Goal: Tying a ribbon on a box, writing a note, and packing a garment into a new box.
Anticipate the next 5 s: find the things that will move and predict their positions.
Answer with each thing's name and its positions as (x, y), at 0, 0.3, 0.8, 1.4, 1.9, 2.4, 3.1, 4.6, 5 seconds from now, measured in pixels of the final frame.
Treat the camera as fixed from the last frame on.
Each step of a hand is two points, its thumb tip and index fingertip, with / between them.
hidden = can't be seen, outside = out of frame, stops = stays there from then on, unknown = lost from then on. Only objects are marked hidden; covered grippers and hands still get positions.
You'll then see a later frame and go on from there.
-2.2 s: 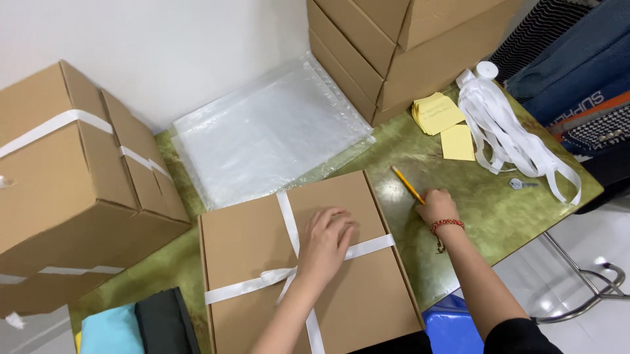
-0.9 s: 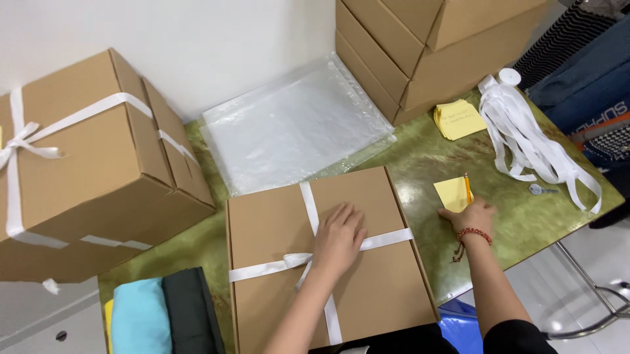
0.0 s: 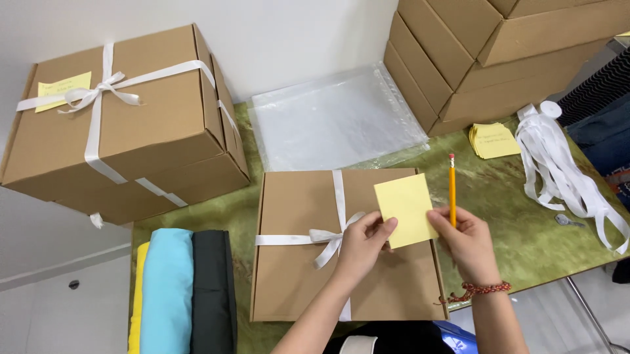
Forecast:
yellow pencil: (453, 202) (433, 211) (429, 211) (416, 212) (418, 183) (442, 174) (408, 180) (410, 188) (414, 187)
yellow note sheet: (406, 210) (389, 212) (391, 211) (385, 215) (397, 208) (388, 199) (374, 192) (381, 195) (381, 195)
left hand: (395, 222)/(394, 216) (372, 214)/(386, 216) (371, 212)/(386, 214) (370, 215)/(379, 217) (338, 191)/(342, 184) (366, 198)/(361, 181) (362, 194)/(344, 171) (365, 200)/(349, 168) (364, 199)/(349, 167)
right hand: (430, 216)/(431, 214) (412, 217)/(409, 215) (409, 214)/(406, 214) (404, 214)/(397, 217) (409, 192)/(411, 188) (435, 164)/(409, 172) (361, 175)/(367, 174) (369, 185)/(372, 188) (374, 184)/(377, 188)

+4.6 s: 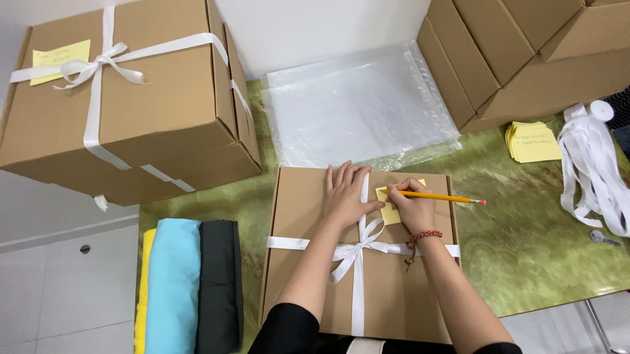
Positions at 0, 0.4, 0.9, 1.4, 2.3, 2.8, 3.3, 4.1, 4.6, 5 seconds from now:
yellow pencil: (435, 197) (439, 196) (437, 199) (440, 198) (444, 200) (463, 201) (459, 183) (457, 173) (456, 162) (456, 166)
yellow note sheet: (402, 202) (402, 202) (403, 202) (403, 202) (402, 202) (402, 204) (407, 195) (409, 191) (407, 185) (407, 186)
left hand: (384, 207)/(369, 168) (383, 206)/(369, 168) (384, 207)/(370, 169) (383, 206)/(369, 168) (383, 204)/(370, 168) (382, 207)/(369, 169) (390, 197)/(366, 162) stops
right hand: (388, 188)/(392, 192) (395, 188)/(398, 193) (392, 190)/(396, 195) (395, 188)/(399, 194) (400, 187)/(405, 193) (418, 183)/(420, 189) (412, 175)/(415, 179) (411, 168)/(413, 172) (409, 162)/(411, 165) (407, 162)/(409, 162)

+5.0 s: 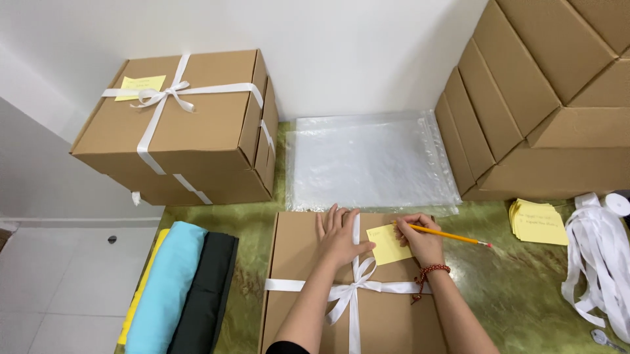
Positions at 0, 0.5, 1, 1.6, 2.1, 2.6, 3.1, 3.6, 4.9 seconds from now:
yellow pencil: (443, 234) (439, 236) (441, 237) (441, 239) (439, 238) (437, 240) (436, 245) (429, 245) (436, 241)
left hand: (375, 247)/(358, 211) (373, 248)/(357, 212) (372, 247)/(357, 211) (373, 247)/(354, 208) (371, 247)/(357, 210) (378, 253)/(358, 213) (376, 252)/(368, 218) (377, 250)/(373, 223) (375, 250)/(372, 222)
right hand: (397, 220)/(400, 220) (392, 223)/(396, 219) (394, 223)/(397, 219) (395, 225)/(397, 221) (392, 224)/(394, 220) (392, 226)/(394, 221) (392, 231)/(396, 233) (387, 227)/(390, 223) (392, 229)/(397, 233)

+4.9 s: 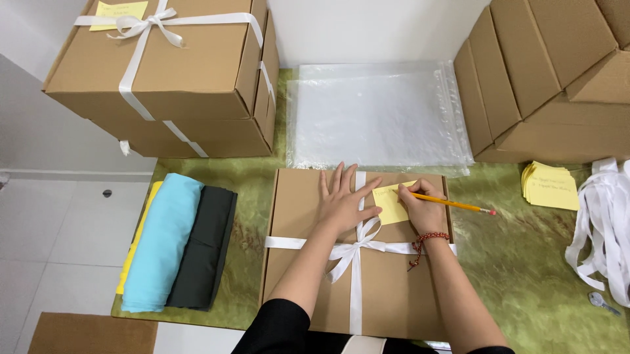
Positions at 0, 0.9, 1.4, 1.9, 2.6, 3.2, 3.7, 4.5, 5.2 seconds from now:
yellow pencil: (446, 202) (445, 206) (447, 204) (453, 207) (451, 203) (452, 204) (455, 205) (459, 204) (463, 202)
left hand: (383, 209)/(381, 179) (381, 209)/(380, 180) (381, 210)/(368, 164) (381, 211)/(361, 168) stops
right hand: (400, 188)/(405, 192) (401, 189)/(405, 194) (406, 187)/(409, 193) (409, 185)/(412, 192) (409, 188)/(412, 193) (409, 184)/(413, 190) (412, 184)/(415, 191) (417, 184)/(420, 190) (420, 184)/(421, 190)

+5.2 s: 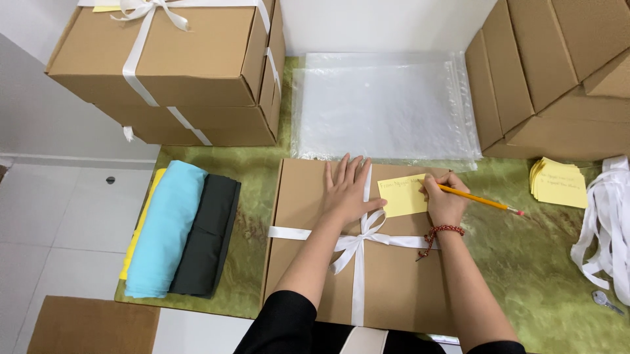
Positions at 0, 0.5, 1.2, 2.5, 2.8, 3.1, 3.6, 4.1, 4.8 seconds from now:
yellow pencil: (471, 197) (468, 201) (474, 200) (438, 199) (434, 198) (444, 199) (437, 201) (434, 200) (439, 199)
right hand: (427, 178)/(429, 184) (428, 177)/(429, 184) (434, 180)/(435, 185) (389, 180)/(396, 186) (392, 184)/(397, 193) (397, 182)/(400, 189) (392, 186)/(395, 193) (385, 186)/(390, 192) (393, 186)/(397, 192)

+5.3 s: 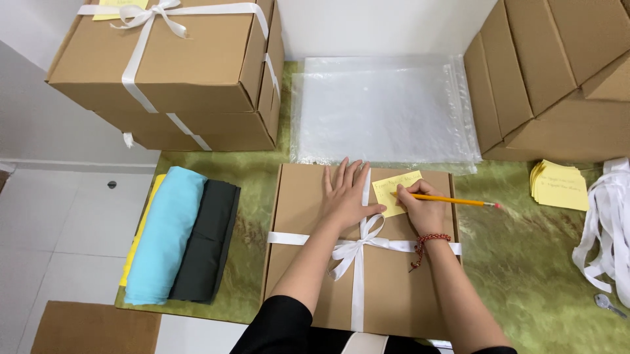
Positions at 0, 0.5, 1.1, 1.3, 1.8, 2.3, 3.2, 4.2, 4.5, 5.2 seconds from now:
yellow pencil: (445, 200) (443, 201) (448, 200) (447, 201) (451, 202) (452, 201) (539, 189) (505, 218) stops
yellow note sheet: (400, 194) (400, 193) (399, 193) (398, 193) (399, 193) (400, 193) (403, 194) (400, 193) (400, 194) (410, 185)
left hand: (387, 211)/(366, 164) (388, 209)/(366, 163) (387, 209)/(366, 163) (386, 209)/(366, 164) (387, 210)/(366, 164) (388, 209)/(366, 163) (387, 210)/(367, 165) (386, 210)/(369, 166) (386, 210)/(369, 166) (406, 208)/(412, 199)
right hand: (399, 187)/(403, 193) (398, 185)/(401, 193) (404, 187)/(408, 193) (404, 187)/(407, 193) (406, 186)/(409, 193) (410, 186)/(411, 193) (484, 179)/(487, 188) (405, 204)/(426, 191) (420, 200)/(424, 192) (435, 194)/(431, 194)

